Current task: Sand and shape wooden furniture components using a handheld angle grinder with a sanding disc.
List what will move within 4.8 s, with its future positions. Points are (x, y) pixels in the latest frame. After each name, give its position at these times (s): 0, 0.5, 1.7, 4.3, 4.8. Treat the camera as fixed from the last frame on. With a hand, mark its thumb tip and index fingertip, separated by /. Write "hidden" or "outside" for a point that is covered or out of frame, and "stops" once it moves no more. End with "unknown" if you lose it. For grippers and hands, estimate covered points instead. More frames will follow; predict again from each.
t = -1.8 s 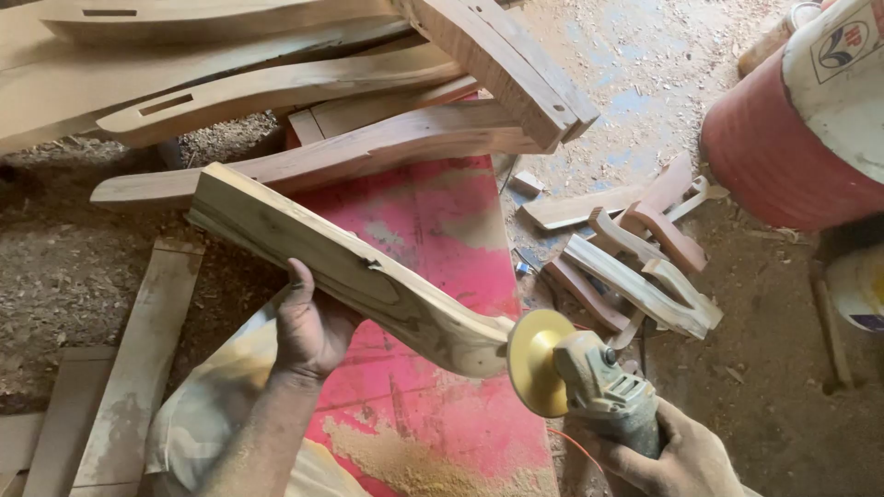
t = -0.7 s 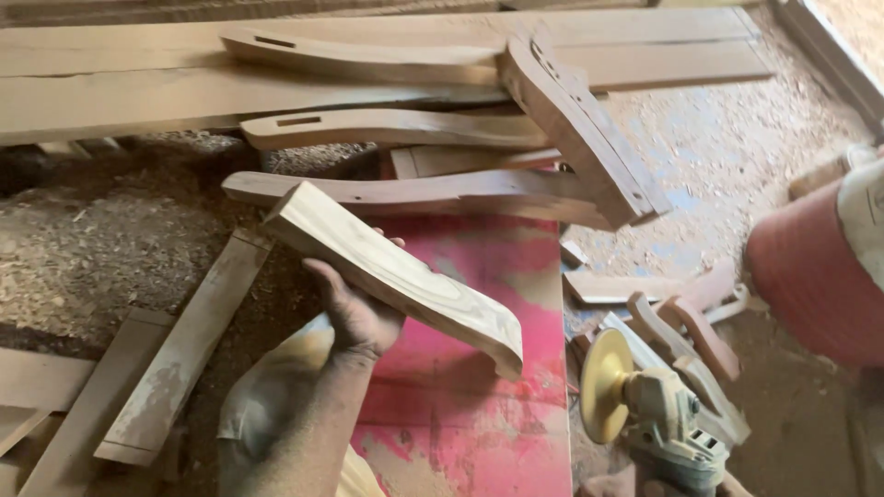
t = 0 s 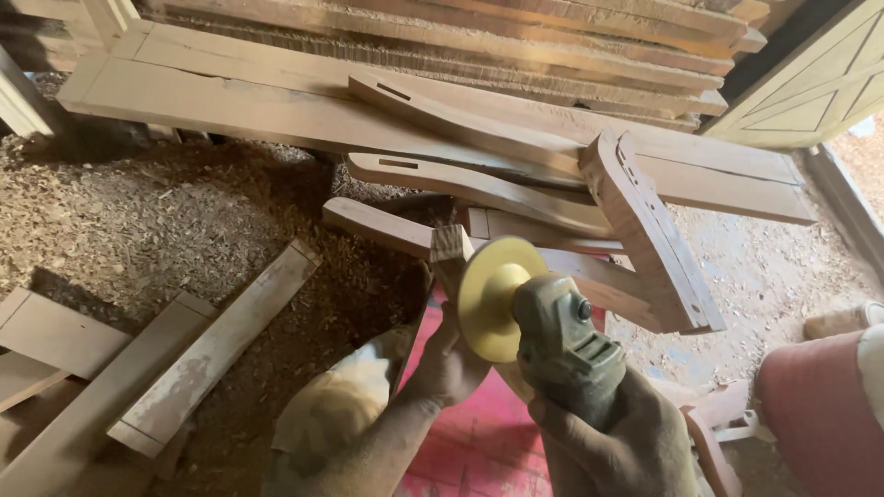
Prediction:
angle grinder with yellow sanding disc: (564, 345) (559, 377) outside hidden hidden
pale curved wooden piece with dark grain: (463, 283) (459, 289) (451, 318) (685, 458) (685, 458)
reddish-brown wooden piece with pencil lines: (673, 232) (673, 232) (673, 232) (610, 256) (521, 411)
left hand: (446, 303)/(498, 284) (436, 302)/(498, 297) (432, 298)/(466, 280) (599, 255)/(613, 252) (530, 455)/(526, 457)
right hand: (542, 409)/(555, 360) (544, 440)/(561, 397) outside unknown

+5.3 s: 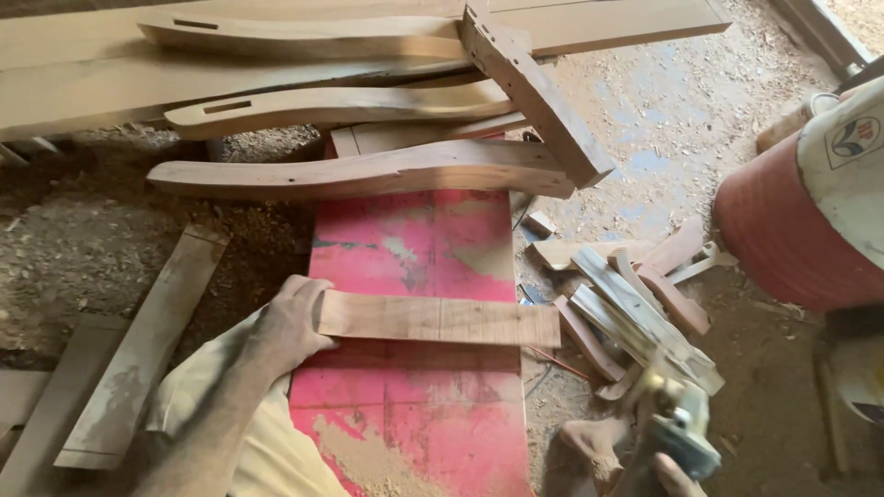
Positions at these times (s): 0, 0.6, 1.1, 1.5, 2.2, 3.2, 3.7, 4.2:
angle grinder with yellow sanding disc: hidden (547, 367) (566, 369) (503, 358) (535, 343) (502, 338) (624, 374) (512, 368)
reddish-brown wooden piece with pencil lines: (435, 320) (423, 310) (418, 311) (417, 309) (417, 309) (415, 312) (418, 309) (410, 308)
left hand: (336, 343)/(329, 280) (326, 342)/(325, 284) (323, 343)/(320, 286) (325, 338)/(321, 283) (325, 340)/(319, 284) (322, 340)/(319, 282) (348, 338)/(347, 271) (383, 338)/(395, 277)

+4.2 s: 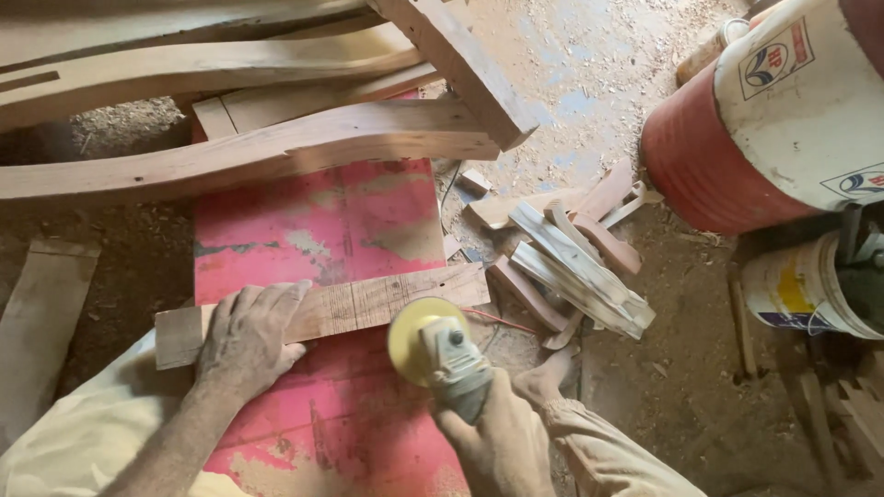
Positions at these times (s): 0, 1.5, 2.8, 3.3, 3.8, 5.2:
angle grinder with yellow sanding disc: (453, 366) (519, 350) (503, 332) (511, 327) (511, 323) (463, 359)
left hand: (301, 350)/(303, 276) (301, 352)/(306, 280) (297, 353)/(305, 281) (301, 356)/(306, 283) (297, 353)/(302, 282) (219, 355)/(227, 291)
right hand: (448, 397)/(492, 377) (494, 388)/(534, 374) (483, 367)/(523, 359) (489, 361)/(526, 350) (496, 354)/(532, 346) (433, 399)/(481, 385)

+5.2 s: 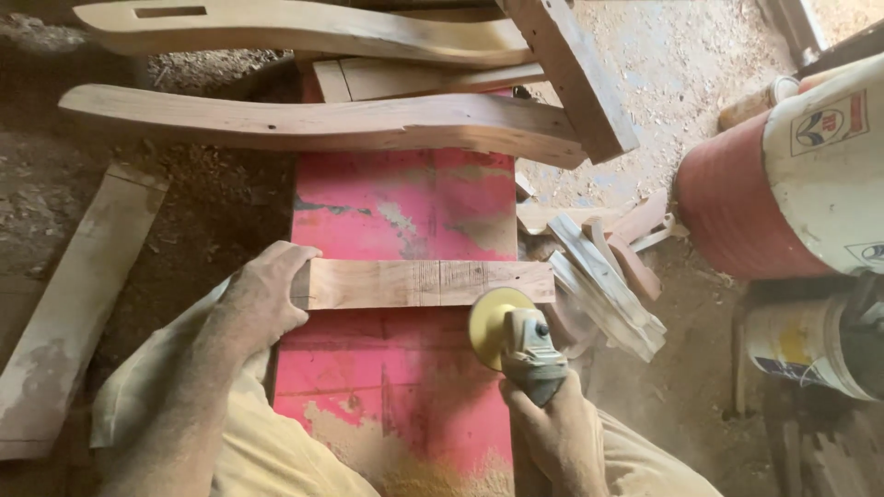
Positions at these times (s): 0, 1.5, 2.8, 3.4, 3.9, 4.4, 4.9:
angle grinder with yellow sanding disc: (530, 353) (512, 340) (442, 315) (557, 316) (554, 322) (489, 329) (577, 347)
right hand: (503, 385)/(540, 380) (494, 377)/(541, 365) (434, 359)/(484, 340) (535, 346)/(565, 338) (533, 355)/(571, 347) (479, 371)/(520, 356) (562, 367)/(577, 362)

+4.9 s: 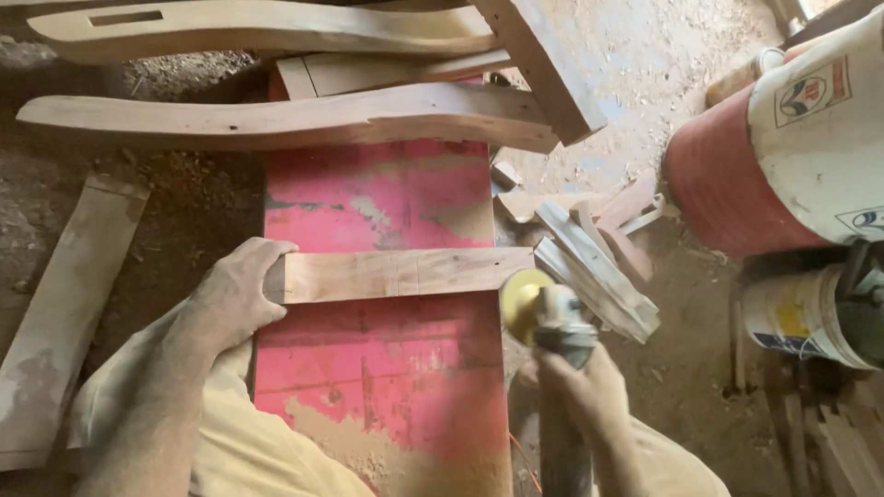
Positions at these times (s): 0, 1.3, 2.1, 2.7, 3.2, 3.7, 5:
angle grinder with yellow sanding disc: (559, 331) (437, 344) (468, 326) (434, 312) (452, 302) (464, 306) (524, 310)
reddish-brown wooden piece with pencil lines: (401, 273) (389, 276) (388, 276) (380, 270) (381, 269) (375, 271) (372, 284)
left hand: (283, 308)/(296, 245) (266, 308)/(289, 252) (269, 306)/(293, 253) (269, 304)/(293, 255) (267, 307)/(293, 254) (262, 307)/(292, 254) (255, 314)/(286, 257)
right hand: (544, 352)/(560, 347) (420, 387)/(476, 355) (447, 368)/(502, 340) (418, 361)/(471, 323) (435, 346)/(486, 310) (443, 351)/(490, 309) (505, 348)/(527, 314)

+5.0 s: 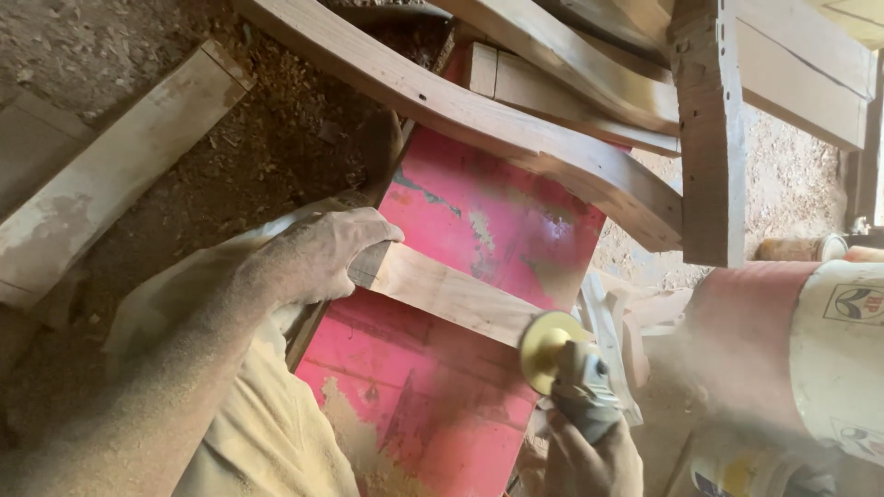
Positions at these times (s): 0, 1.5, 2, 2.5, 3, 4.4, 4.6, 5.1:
angle grinder with yellow sanding disc: (583, 387) (573, 375) (510, 376) (557, 396) (494, 375) (600, 412) (595, 400) (587, 382)
right hand: (553, 414)/(578, 389) (536, 412)/(559, 392) (477, 410)/(535, 381) (533, 432)/(572, 425) (476, 415)/(520, 403) (574, 436)/(592, 435) (572, 423)/(586, 420) (563, 413)/(590, 414)

